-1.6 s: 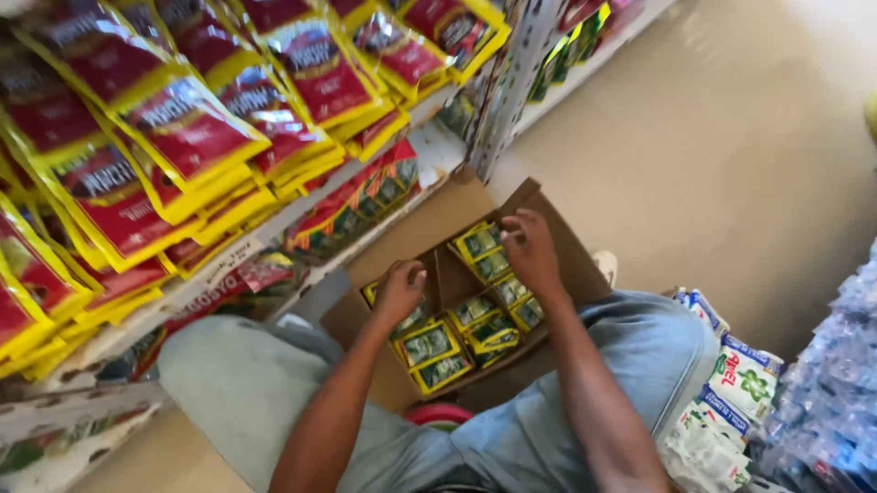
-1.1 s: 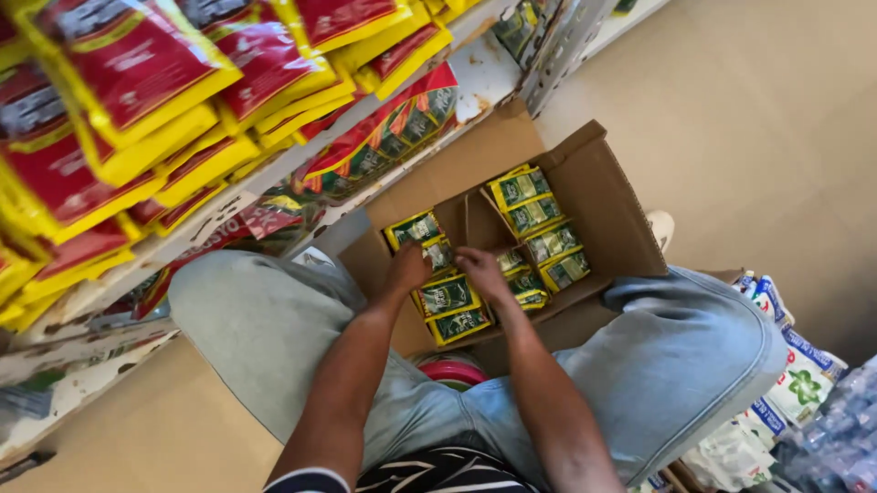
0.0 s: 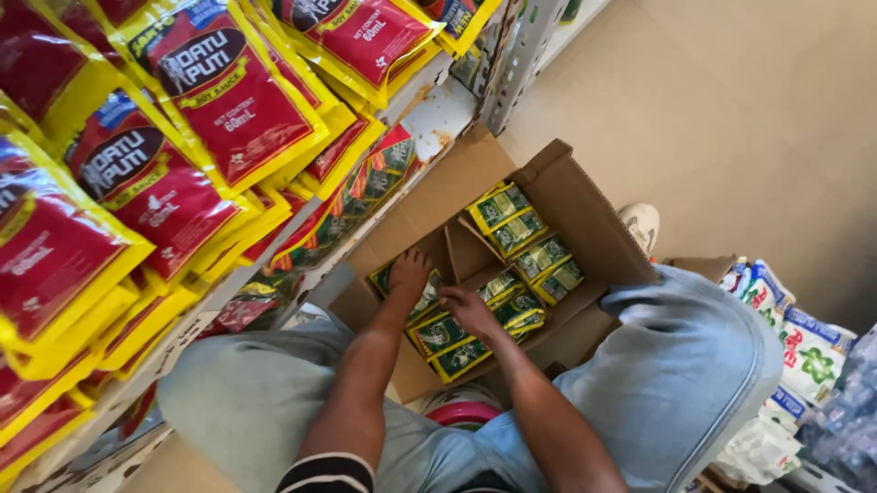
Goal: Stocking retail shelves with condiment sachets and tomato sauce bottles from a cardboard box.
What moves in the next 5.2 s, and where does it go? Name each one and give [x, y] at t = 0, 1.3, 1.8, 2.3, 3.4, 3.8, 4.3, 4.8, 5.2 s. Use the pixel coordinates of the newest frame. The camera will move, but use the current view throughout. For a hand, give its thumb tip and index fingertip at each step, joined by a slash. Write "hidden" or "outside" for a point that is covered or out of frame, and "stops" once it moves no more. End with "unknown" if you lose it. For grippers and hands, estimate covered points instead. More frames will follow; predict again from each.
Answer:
green and yellow sachet strip: [408, 288] [408, 277] [364, 310] [463, 271] [467, 296] [421, 313] [467, 327] [445, 276] [344, 308]
left hand: [424, 271]/[425, 261] [394, 287]/[398, 280] [366, 287]/[382, 271] [417, 310]/[399, 237] [444, 315]/[464, 296] [445, 295]/[457, 272] [480, 325]/[457, 270] [450, 285]/[429, 255] [290, 319]/[234, 237]
right hand: [442, 302]/[440, 294] [447, 276]/[445, 263] [426, 294]/[421, 262] [475, 247]/[475, 224] [551, 246]/[524, 223] [458, 313]/[465, 249] [497, 273]/[482, 256] [447, 298]/[455, 254] [401, 309]/[405, 276]

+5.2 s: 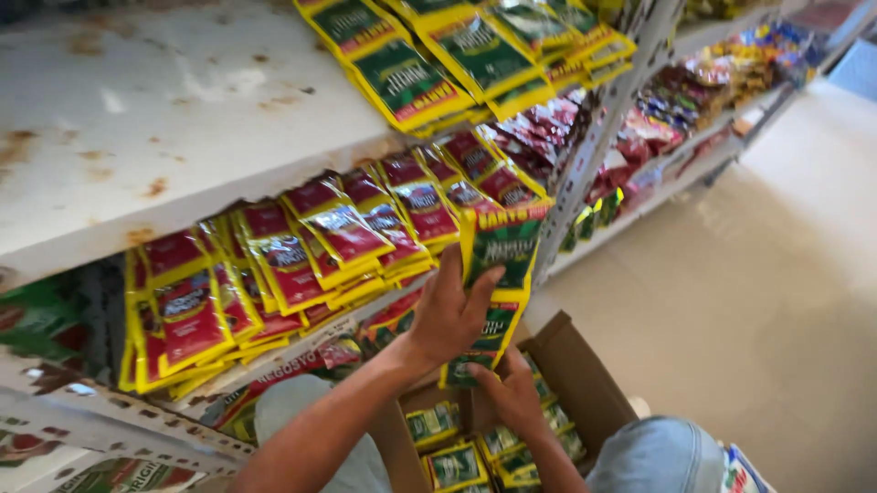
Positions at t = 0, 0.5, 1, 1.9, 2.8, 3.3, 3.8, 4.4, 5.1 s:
green and yellow sachet strip: [495, 290] [415, 33] outside outside hidden hidden hidden hidden hidden
green and yellow sachet strip: [456, 471] [456, 471] [456, 471] [456, 471] [456, 471] [456, 471] [456, 471] [491, 475] [487, 462]
left hand: [494, 272]/[480, 252] outside outside outside [512, 321]/[513, 309] [468, 420]/[464, 420] [478, 463]/[475, 445] [482, 476]/[480, 470] [475, 456]/[469, 451]
right hand: [474, 366]/[478, 347] [499, 165]/[493, 139] [435, 13]/outside [501, 45]/[495, 25] [581, 288]/[580, 277] [522, 411]/[523, 408] [503, 449]/[499, 448] [502, 468]/[494, 444] [496, 464]/[491, 444]

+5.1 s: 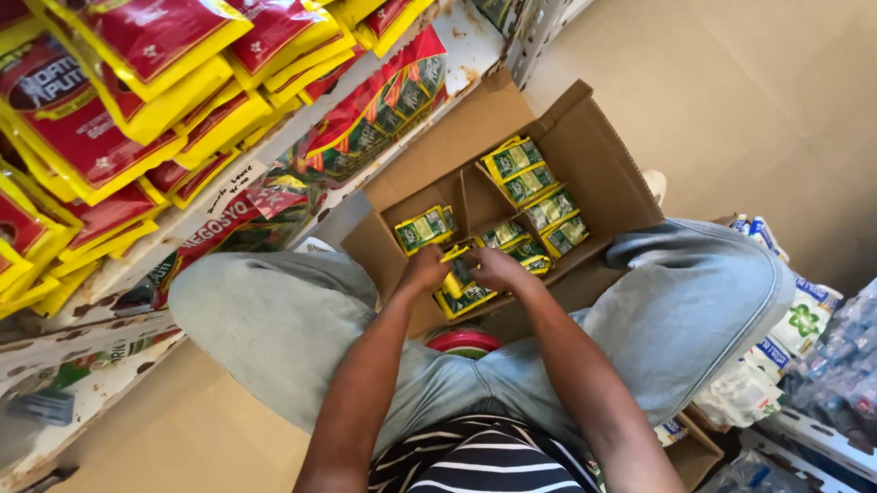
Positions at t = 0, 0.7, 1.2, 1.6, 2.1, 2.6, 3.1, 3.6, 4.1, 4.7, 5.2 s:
green and yellow sachet strip: [460, 274] [471, 233] [449, 165] [439, 165] hidden hidden hidden hidden hidden hidden hidden
left hand: [449, 265]/[443, 261] [479, 249]/[459, 206] [474, 175]/[458, 141] [453, 137]/[394, 68] unknown
right hand: [470, 276]/[465, 256] [485, 237]/[470, 216] [484, 195]/[485, 149] [455, 174]/[452, 135] outside unknown

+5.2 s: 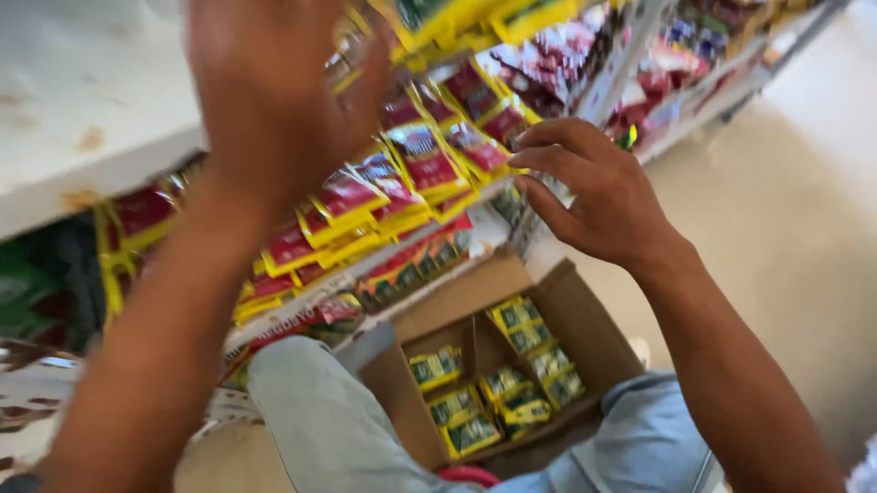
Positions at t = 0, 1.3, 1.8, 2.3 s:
green and yellow sachet strip: [436, 367] [436, 367] [458, 347] [450, 342]
right hand: [523, 186]/[517, 163] [470, 368]/[468, 365] [471, 360]/[467, 352] [455, 344]/[451, 331]

